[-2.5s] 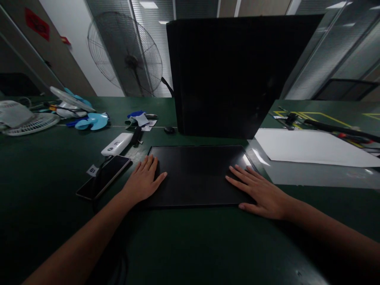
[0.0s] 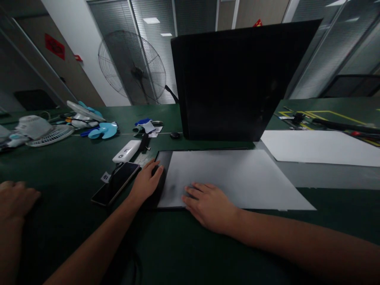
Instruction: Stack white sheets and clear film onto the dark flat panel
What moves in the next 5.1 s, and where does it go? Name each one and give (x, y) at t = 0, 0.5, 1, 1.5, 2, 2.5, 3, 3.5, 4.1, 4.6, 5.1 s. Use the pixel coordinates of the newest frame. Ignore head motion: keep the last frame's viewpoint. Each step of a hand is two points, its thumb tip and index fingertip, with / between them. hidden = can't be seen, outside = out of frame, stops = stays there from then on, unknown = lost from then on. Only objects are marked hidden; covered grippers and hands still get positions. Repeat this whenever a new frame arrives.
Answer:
translucent white sheet: (226, 179) (206, 176) (207, 177) (207, 177) (207, 177) (207, 177) (207, 177) hidden hidden hidden hidden
opaque white sheet: (321, 147) (321, 147) (321, 147) (321, 147) (333, 147) (309, 164) (230, 179) (213, 179) stops
translucent white sheet: hidden hidden hidden hidden hidden hidden (307, 150) (307, 150) (307, 150) (321, 153) (327, 164)
left hand: (162, 166)/(160, 162) (163, 171)/(162, 164) (165, 173)/(165, 166) (167, 173)/(165, 164) (168, 174)/(163, 163) (168, 173)/(163, 163) (164, 170)/(161, 162) (163, 174)/(162, 165) (160, 172)/(161, 165) (163, 171)/(162, 164) (165, 174)/(161, 165)
right hand: (188, 209)/(183, 199) (168, 213)/(163, 197) (255, 165)/(254, 152) (288, 158)/(288, 156) (298, 155)/(304, 155) (281, 156)/(284, 153) (177, 208)/(179, 205) (152, 226)/(153, 210) (285, 166)/(283, 156) (290, 166)/(290, 159) (287, 168)/(285, 166)

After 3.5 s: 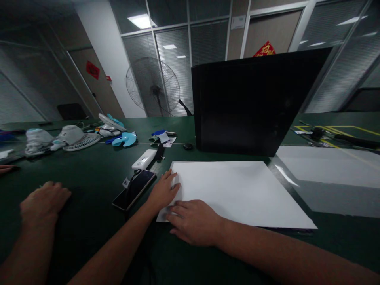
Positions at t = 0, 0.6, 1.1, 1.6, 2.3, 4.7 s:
translucent white sheet: (332, 169) (332, 169) (347, 173) (355, 184) (227, 185) (226, 191)
clear glossy film: (335, 196) (335, 196) (335, 196) (335, 196) (335, 196) (274, 210)
right hand: (170, 234)/(170, 218) (306, 184)/(304, 173) (312, 184)/(312, 177) (309, 187)/(306, 184) (185, 219)/(187, 215) (185, 197)/(191, 192)

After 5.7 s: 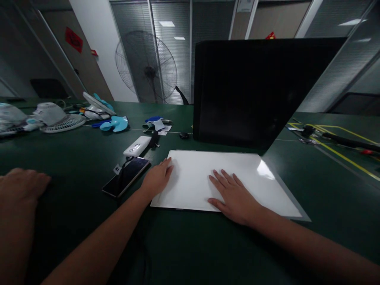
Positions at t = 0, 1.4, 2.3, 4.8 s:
dark flat panel: hidden (222, 183) (227, 174) hidden
opaque white sheet: (220, 181) (223, 180) (228, 171) (329, 160)
translucent white sheet: (220, 180) (223, 180) (225, 171) hidden
clear glossy film: (226, 183) (229, 179) (237, 169) outside
left hand: (172, 167)/(171, 160) (164, 171)/(172, 158) (169, 174)/(176, 160) (181, 176)/(182, 166)
right hand: (208, 200)/(209, 177) (216, 220)/(210, 214) (231, 201)/(226, 195) unknown

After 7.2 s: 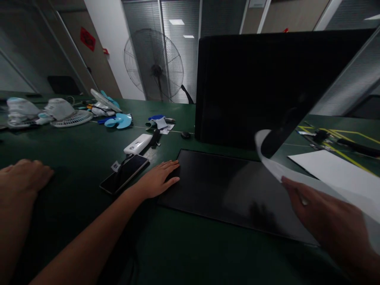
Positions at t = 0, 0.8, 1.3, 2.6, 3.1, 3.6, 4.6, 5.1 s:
translucent white sheet: hidden hidden hidden (372, 222) (372, 222) outside outside (234, 192)
clear glossy film: (315, 186) (339, 172) (333, 174) (227, 188) (226, 188) (226, 188) (226, 188) hidden
right hand: (293, 194)/(288, 181) (338, 188)/(345, 196) (306, 192)/(299, 184) (274, 188)/(286, 175) (290, 183)/(292, 172) unknown

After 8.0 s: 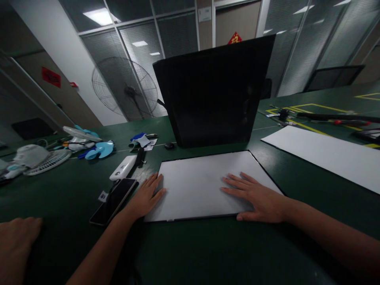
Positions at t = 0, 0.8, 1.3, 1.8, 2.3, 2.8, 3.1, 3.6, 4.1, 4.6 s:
opaque white sheet: (327, 154) (327, 154) (334, 155) (325, 132) (262, 155) (231, 182) (218, 185) (211, 184) stops
right hand: (240, 221)/(222, 189) (287, 155)/(294, 144) (305, 156)/(306, 157) (325, 146)/(331, 146) (255, 171)/(249, 168) (231, 220)/(218, 208) (231, 198)/(222, 181) (236, 190)/(233, 175) (233, 194)/(230, 177) (263, 164)/(261, 153)

